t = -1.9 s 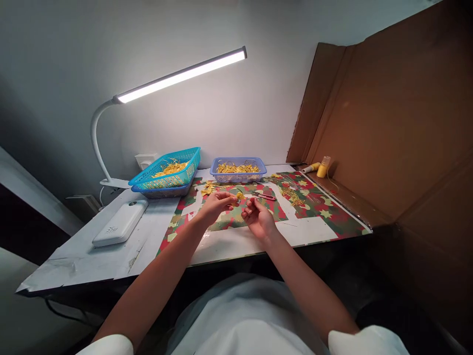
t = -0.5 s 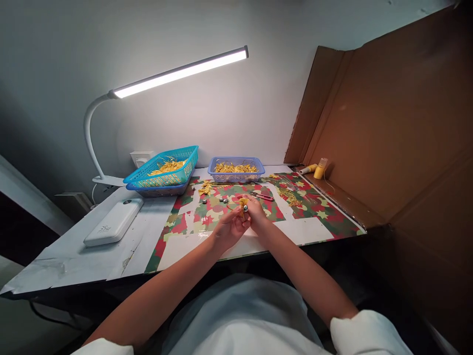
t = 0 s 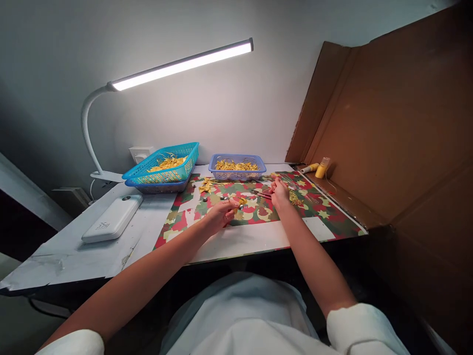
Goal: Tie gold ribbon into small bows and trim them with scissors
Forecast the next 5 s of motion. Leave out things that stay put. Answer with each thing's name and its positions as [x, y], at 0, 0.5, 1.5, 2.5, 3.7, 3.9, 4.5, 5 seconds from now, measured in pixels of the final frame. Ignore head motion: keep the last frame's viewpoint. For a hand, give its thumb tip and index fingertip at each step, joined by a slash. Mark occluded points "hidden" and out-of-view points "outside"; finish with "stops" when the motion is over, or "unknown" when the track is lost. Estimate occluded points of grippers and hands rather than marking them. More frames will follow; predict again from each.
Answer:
gold ribbon bow with small bell: [241, 203] [241, 201] [240, 204] [233, 237] [235, 237] [236, 235] [236, 213] [237, 210]
left hand: [240, 204]/[235, 209] [239, 204]/[236, 206] [240, 206]/[234, 208] [233, 236]/[231, 237] [234, 236]/[232, 236] [235, 235]/[233, 235] [235, 215]/[235, 215] [236, 210]/[235, 211]
right hand: [274, 172]/[272, 178] [264, 185]/[265, 181] [253, 211]/[250, 214] [247, 235]/[250, 246] [248, 238]/[250, 248] [247, 235]/[250, 245] [243, 214]/[240, 218] [245, 215]/[241, 217]

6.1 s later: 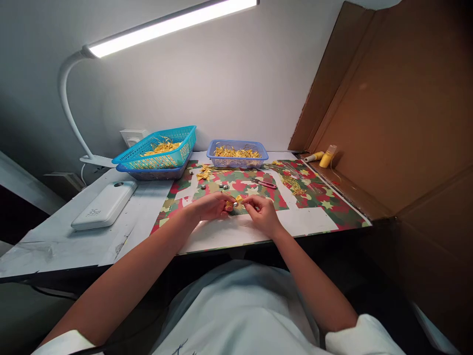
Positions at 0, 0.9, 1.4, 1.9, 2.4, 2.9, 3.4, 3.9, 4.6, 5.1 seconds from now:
right hand: [245, 205]/[241, 206] [246, 206]/[240, 208] [247, 206]/[240, 208] [245, 206]/[241, 208] [242, 204]/[241, 207] [242, 203]/[244, 204] [245, 200]/[245, 201] [245, 201]/[243, 204] [240, 195]/[236, 195] [254, 170]/[252, 175]

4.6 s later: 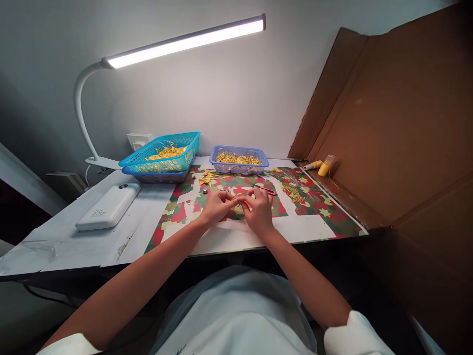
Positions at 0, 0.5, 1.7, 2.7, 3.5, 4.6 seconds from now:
right hand: [241, 200]/[237, 200] [256, 177]/[254, 181] [280, 164]/[273, 165] [290, 170]/[286, 166] [272, 174]/[265, 173] [241, 210]/[240, 215]

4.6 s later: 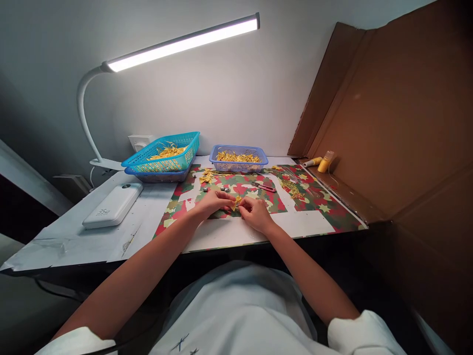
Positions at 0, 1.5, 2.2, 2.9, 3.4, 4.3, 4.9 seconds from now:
left hand: [237, 206]/[236, 202] [237, 204]/[235, 201] [239, 199]/[235, 196] [240, 197]/[229, 195] [241, 197]/[229, 195] [243, 197]/[236, 197] [243, 194]/[237, 195]

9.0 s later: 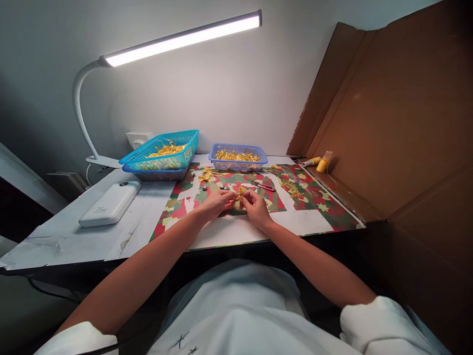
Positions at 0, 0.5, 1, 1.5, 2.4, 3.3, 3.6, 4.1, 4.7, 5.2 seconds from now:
gold ribbon bow with small bell: [240, 195] [241, 193] [241, 194] [241, 194] [240, 197] [239, 195] [237, 195] [236, 198] [233, 198] [221, 180]
left hand: [241, 195]/[236, 199] [240, 193]/[237, 196] [241, 193]/[238, 197] [242, 194]/[238, 197] [242, 196]/[237, 201] [238, 197]/[234, 202] [235, 197]/[233, 201] [234, 199]/[232, 203] [230, 163]/[228, 177] [224, 173]/[223, 169]
right hand: [240, 196]/[241, 201] [240, 198]/[238, 197] [240, 198]/[239, 198] [240, 196]/[239, 198] [242, 193]/[239, 196] [252, 187]/[250, 190] [270, 179]/[269, 182] [278, 164]/[277, 165] [241, 155]/[242, 159] [239, 175]/[242, 178]

